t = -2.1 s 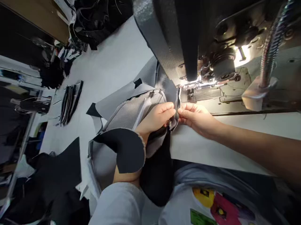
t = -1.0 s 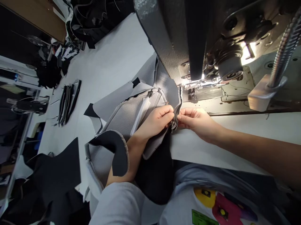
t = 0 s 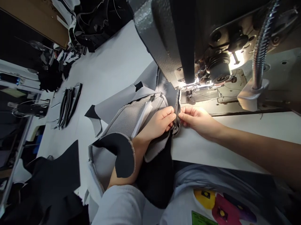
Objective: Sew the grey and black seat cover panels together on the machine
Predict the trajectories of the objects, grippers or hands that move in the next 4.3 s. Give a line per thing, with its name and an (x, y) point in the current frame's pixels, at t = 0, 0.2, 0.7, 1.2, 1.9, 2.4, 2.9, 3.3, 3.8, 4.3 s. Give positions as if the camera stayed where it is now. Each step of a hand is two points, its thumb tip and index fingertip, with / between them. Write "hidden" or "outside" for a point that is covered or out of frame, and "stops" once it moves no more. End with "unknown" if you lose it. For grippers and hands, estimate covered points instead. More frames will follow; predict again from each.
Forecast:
left hand: (176, 114)/(169, 120) (176, 115)/(170, 120) (178, 117)/(171, 123) (182, 108)/(178, 112) (180, 105)/(175, 112) (181, 112)/(178, 116) (181, 107)/(178, 112) (179, 102)/(175, 108) (176, 102)/(175, 108) (176, 101)/(174, 108)
right hand: (173, 117)/(182, 120) (173, 117)/(181, 120) (175, 117)/(183, 118) (178, 108)/(183, 109) (180, 108)/(183, 110) (181, 104)/(185, 107) (181, 103)/(185, 107) (181, 101)/(184, 105) (178, 107)/(178, 99) (181, 98)/(188, 101)

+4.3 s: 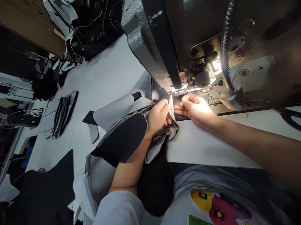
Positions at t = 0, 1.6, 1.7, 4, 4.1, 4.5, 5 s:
grey and black seat cover: (132, 128) (89, 167) (77, 162) (140, 134) (141, 133) (141, 130) (130, 132)
left hand: (170, 105)/(169, 111) (111, 126)/(119, 116) (100, 132)/(110, 116) (144, 117)/(151, 111) (144, 114)/(151, 108) (140, 107)/(130, 99) (168, 112)/(154, 117)
right hand: (175, 101)/(181, 104) (82, 114)/(82, 106) (82, 116)/(78, 108) (155, 99)/(160, 99) unknown

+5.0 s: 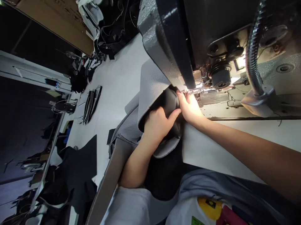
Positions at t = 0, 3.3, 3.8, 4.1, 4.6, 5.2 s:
grey and black seat cover: (141, 128) (150, 125) (149, 124) (149, 124) (142, 126) (144, 124)
left hand: (179, 112)/(164, 116) (170, 117)/(174, 122) (170, 118)/(175, 121) (171, 117)/(173, 124) (176, 118)/(166, 125) (177, 113)/(175, 117)
right hand: (176, 91)/(173, 87) (177, 91)/(174, 99) (177, 92)/(173, 98) unknown

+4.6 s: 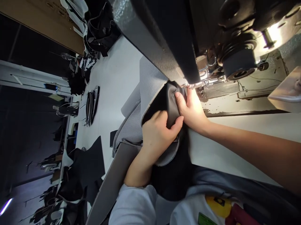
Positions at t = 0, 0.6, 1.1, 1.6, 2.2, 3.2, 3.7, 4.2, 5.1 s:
grey and black seat cover: (140, 128) (142, 126) (142, 127) (143, 140) (125, 145) (133, 134) (113, 148) (121, 142) (138, 126)
left hand: (178, 116)/(166, 126) (178, 112)/(177, 115) (179, 114)/(178, 120) (121, 117)/(128, 123) (165, 143)/(164, 128) (166, 115)/(159, 120) (139, 128)/(134, 136) (147, 133)/(143, 140) (179, 96)/(184, 87)

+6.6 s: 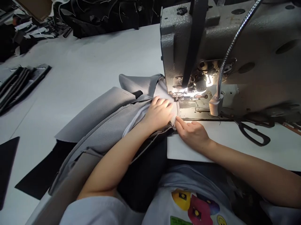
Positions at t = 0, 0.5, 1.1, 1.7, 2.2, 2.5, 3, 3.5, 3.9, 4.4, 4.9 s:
grey and black seat cover: (122, 128) (120, 133) (122, 124) (124, 116) (124, 116) (123, 115) (123, 116) (124, 115) (125, 116) (122, 120) (107, 115)
left hand: (171, 113)/(171, 107) (168, 120)/(172, 115) (169, 114)/(173, 109) (171, 109)/(173, 107) (167, 108)/(167, 110) (168, 108)/(172, 106) (171, 109)/(171, 108) (170, 107)/(169, 108) (171, 104)/(170, 106) (173, 123)/(171, 108) (167, 114)/(170, 118)
right hand: (181, 125)/(176, 125) (175, 130)/(172, 122) (181, 124)/(173, 115) (178, 119)/(174, 112) unknown

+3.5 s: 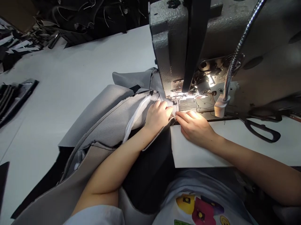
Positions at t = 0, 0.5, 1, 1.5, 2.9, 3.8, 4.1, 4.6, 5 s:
grey and black seat cover: (122, 126) (123, 127) (121, 132) (103, 130) (118, 122) stops
left hand: (170, 111)/(169, 112) (170, 108)/(170, 109) (176, 128)/(171, 112) (168, 120)/(172, 123) (169, 120)/(171, 119) (171, 116)/(172, 116) (171, 115)/(172, 116) (171, 113)/(171, 117) (171, 111)/(174, 113)
right hand: (184, 123)/(176, 117) (186, 121)/(179, 116) (185, 164)/(178, 166) outside (183, 118)/(179, 112) (179, 122)/(176, 114) (178, 122)/(176, 113) (180, 120)/(178, 113) (180, 118)/(177, 110)

